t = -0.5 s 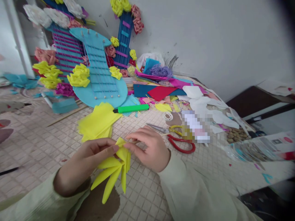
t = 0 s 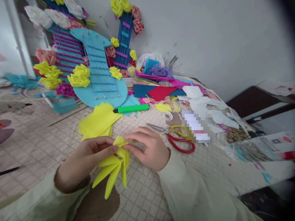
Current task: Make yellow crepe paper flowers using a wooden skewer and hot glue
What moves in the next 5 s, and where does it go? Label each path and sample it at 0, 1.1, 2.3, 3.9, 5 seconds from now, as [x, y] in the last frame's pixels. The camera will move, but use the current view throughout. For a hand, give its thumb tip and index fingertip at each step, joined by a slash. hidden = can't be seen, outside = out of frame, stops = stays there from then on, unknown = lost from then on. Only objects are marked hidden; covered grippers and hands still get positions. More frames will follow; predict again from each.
yellow crepe paper flower: [117, 161] [116, 158] [114, 163] [114, 144] [115, 143]
wooden skewer: [134, 142] [136, 141] [131, 146] [138, 138] [141, 137]
left hand: [122, 149]/[121, 150] [120, 143]/[121, 146] [119, 146]/[119, 153] [111, 139]/[117, 131] [121, 147]/[120, 140]
right hand: [124, 146]/[125, 139] [125, 144]/[124, 139] [122, 151]/[120, 147] [129, 140]/[129, 140] [132, 136]/[130, 137]

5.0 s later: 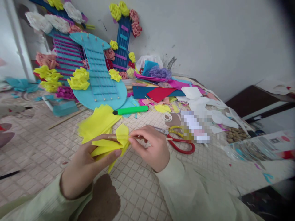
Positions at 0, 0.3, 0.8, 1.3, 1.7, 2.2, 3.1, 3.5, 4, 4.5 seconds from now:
yellow crepe paper flower: [114, 145] [117, 150] [114, 157] [117, 154] [116, 147] [114, 148] [112, 152] [111, 151] [110, 152] [107, 153]
wooden skewer: [140, 138] [140, 140] [135, 143] [138, 141] [141, 137] [141, 138] [140, 141] [143, 142] [139, 146] [136, 145]
left hand: [121, 149]/[119, 142] [111, 145]/[115, 144] [121, 154]/[119, 156] [122, 154]/[123, 147] [125, 156]/[124, 151] [121, 155]/[125, 149] [119, 160]/[119, 160] [116, 159]/[119, 145] [116, 148]/[116, 149] [119, 151]/[119, 152]
right hand: [132, 138]/[130, 139] [131, 139]/[127, 140] [126, 147]/[124, 145] [128, 142]/[127, 142] [131, 139]/[130, 138] [130, 139]/[128, 140] [130, 142]/[126, 140] [127, 143]/[128, 143] [125, 145]/[126, 148] [127, 146]/[124, 146]

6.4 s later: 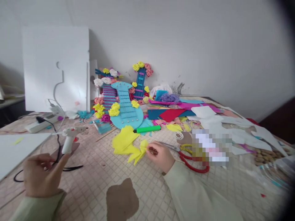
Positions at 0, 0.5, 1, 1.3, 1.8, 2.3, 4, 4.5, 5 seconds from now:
white hot glue gun: [71, 135] [71, 134] [97, 160] [119, 183] [122, 180] [121, 180] hidden hidden [74, 135]

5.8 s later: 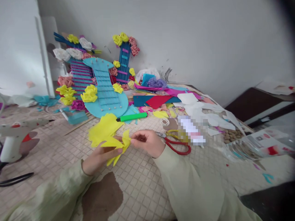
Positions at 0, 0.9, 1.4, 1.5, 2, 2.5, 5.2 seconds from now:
yellow crepe paper flower: [117, 146] [115, 150] [116, 148] [115, 149] [115, 148] [114, 147] [104, 130]
wooden skewer: [136, 141] [138, 145] [137, 145] [137, 146] [137, 146] [135, 146] [144, 143]
left hand: [122, 148]/[125, 142] [121, 151]/[122, 145] [123, 151]/[121, 145] [122, 152]/[120, 144] [123, 151]/[120, 143] [122, 151]/[118, 143] [104, 132]/[105, 126]
right hand: [131, 142]/[130, 141] [129, 144]/[129, 146] [131, 143]/[131, 149] [131, 143]/[131, 150] [130, 143]/[131, 150] [131, 147]/[127, 152] unknown

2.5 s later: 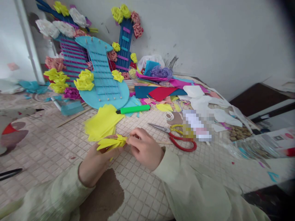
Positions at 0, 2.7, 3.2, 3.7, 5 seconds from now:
yellow crepe paper flower: [113, 143] [102, 124] [104, 124] [101, 124] [117, 138]
wooden skewer: [137, 141] [147, 139] [147, 139] [147, 139] [145, 124]
left hand: [123, 148]/[119, 138] [102, 126]/[103, 119] [108, 127]/[108, 120] [106, 127]/[109, 121] [119, 139]/[119, 133]

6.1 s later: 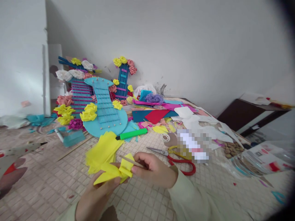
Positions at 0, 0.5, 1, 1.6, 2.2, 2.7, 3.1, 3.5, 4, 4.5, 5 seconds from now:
yellow crepe paper flower: [118, 171] [117, 172] [119, 177] [120, 175] [116, 189] [118, 192] [119, 189] [120, 188] [122, 193] [122, 187] [121, 183]
wooden skewer: [141, 166] [140, 164] [139, 165] [134, 167] [129, 174] [127, 174] [127, 171] [128, 172] [134, 173] [145, 164] [146, 163]
left hand: [121, 178]/[119, 168] [121, 177]/[118, 168] [115, 171]/[124, 171] [122, 175]/[123, 179] [124, 179]/[124, 187] [123, 179]/[127, 175] [123, 179]/[127, 171] [123, 178]/[126, 170] [125, 186]/[128, 178] [122, 188]/[125, 172] [119, 190]/[122, 178]
right hand: [132, 170]/[136, 170] [130, 166]/[139, 168] [132, 170]/[137, 172] [128, 171]/[130, 174] [132, 176]/[130, 176] [130, 176]/[123, 173] [133, 174]/[122, 170] [133, 174]/[123, 177] [127, 177]/[125, 175] [134, 168]/[133, 163] [135, 165]/[134, 163]

